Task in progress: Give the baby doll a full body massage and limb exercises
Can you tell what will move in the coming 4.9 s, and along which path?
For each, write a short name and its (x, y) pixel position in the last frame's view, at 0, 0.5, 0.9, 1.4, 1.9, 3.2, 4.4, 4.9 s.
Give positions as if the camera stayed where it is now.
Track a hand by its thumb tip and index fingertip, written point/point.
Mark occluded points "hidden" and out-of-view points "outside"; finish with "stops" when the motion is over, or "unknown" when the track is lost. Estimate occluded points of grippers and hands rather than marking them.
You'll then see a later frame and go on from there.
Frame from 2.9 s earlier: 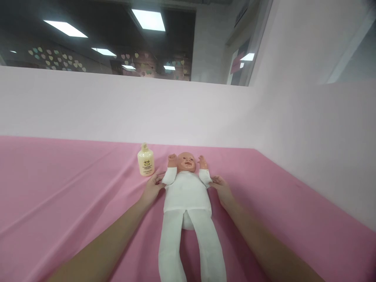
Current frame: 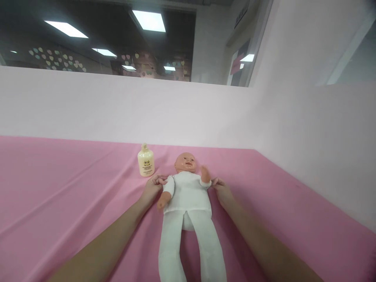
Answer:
right hand: (211, 185)/(214, 186) (207, 182)/(206, 179) (209, 180)/(208, 176) (208, 182)/(210, 174) (206, 184)/(206, 173) (205, 185)/(206, 174) (207, 186)/(212, 184) (207, 185)/(207, 180)

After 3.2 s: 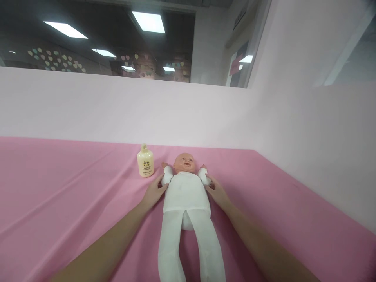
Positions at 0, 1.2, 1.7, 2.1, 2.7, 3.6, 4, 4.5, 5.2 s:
left hand: (169, 183)/(167, 173) (164, 186)/(159, 187) (166, 184)/(162, 183) (167, 182)/(168, 177) (167, 179)/(165, 175) (169, 181)/(168, 177) (169, 182)/(166, 175) (166, 186)/(166, 183) (167, 183)/(167, 177)
right hand: (205, 185)/(205, 174) (206, 186)/(211, 184) (206, 185)/(207, 181) (205, 183)/(202, 177) (209, 179)/(213, 174) (205, 183)/(205, 173) (207, 182)/(207, 173) (208, 186)/(214, 186) (210, 182)/(210, 177)

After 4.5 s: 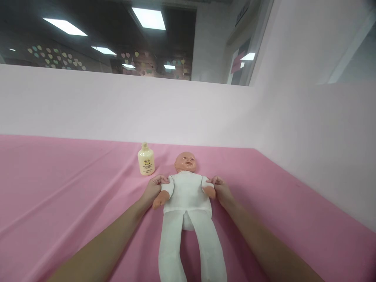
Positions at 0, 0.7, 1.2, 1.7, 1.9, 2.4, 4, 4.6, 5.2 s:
left hand: (167, 185)/(167, 182) (168, 182)/(167, 176) (168, 179)/(168, 175) (168, 179)/(167, 174) (168, 180)/(167, 174) (167, 180)/(169, 175) (168, 180)/(166, 172) (166, 177)/(165, 175) (167, 177)/(166, 174)
right hand: (209, 185)/(214, 185) (210, 181)/(211, 176) (210, 180)/(209, 179) (210, 179)/(208, 179) (209, 179)/(208, 176) (210, 180)/(206, 177) (210, 182)/(209, 181) (208, 180)/(207, 179) (206, 181)/(207, 178)

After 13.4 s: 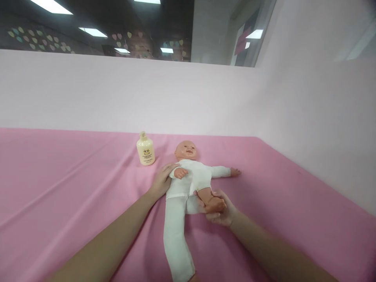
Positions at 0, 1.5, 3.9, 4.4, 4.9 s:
left hand: (173, 173)/(180, 166) (173, 172)/(175, 164) (172, 172)/(175, 164) (167, 166)/(167, 161) (172, 174)/(176, 166)
right hand: (210, 192)/(196, 196) (218, 209)/(201, 221) (217, 199)/(203, 215) unknown

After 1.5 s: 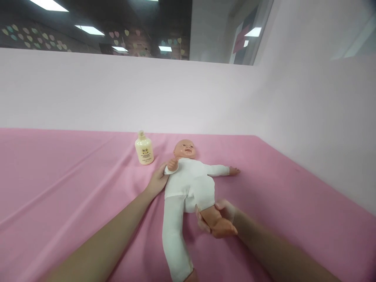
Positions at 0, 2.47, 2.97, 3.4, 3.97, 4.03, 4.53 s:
left hand: (172, 171)/(174, 163) (171, 171)/(173, 163) (166, 165)/(166, 160) (171, 173)/(175, 165) (171, 169)/(171, 164) (170, 168)/(170, 164) (173, 171)/(175, 166)
right hand: (217, 207)/(200, 220) (216, 197)/(202, 214) unknown

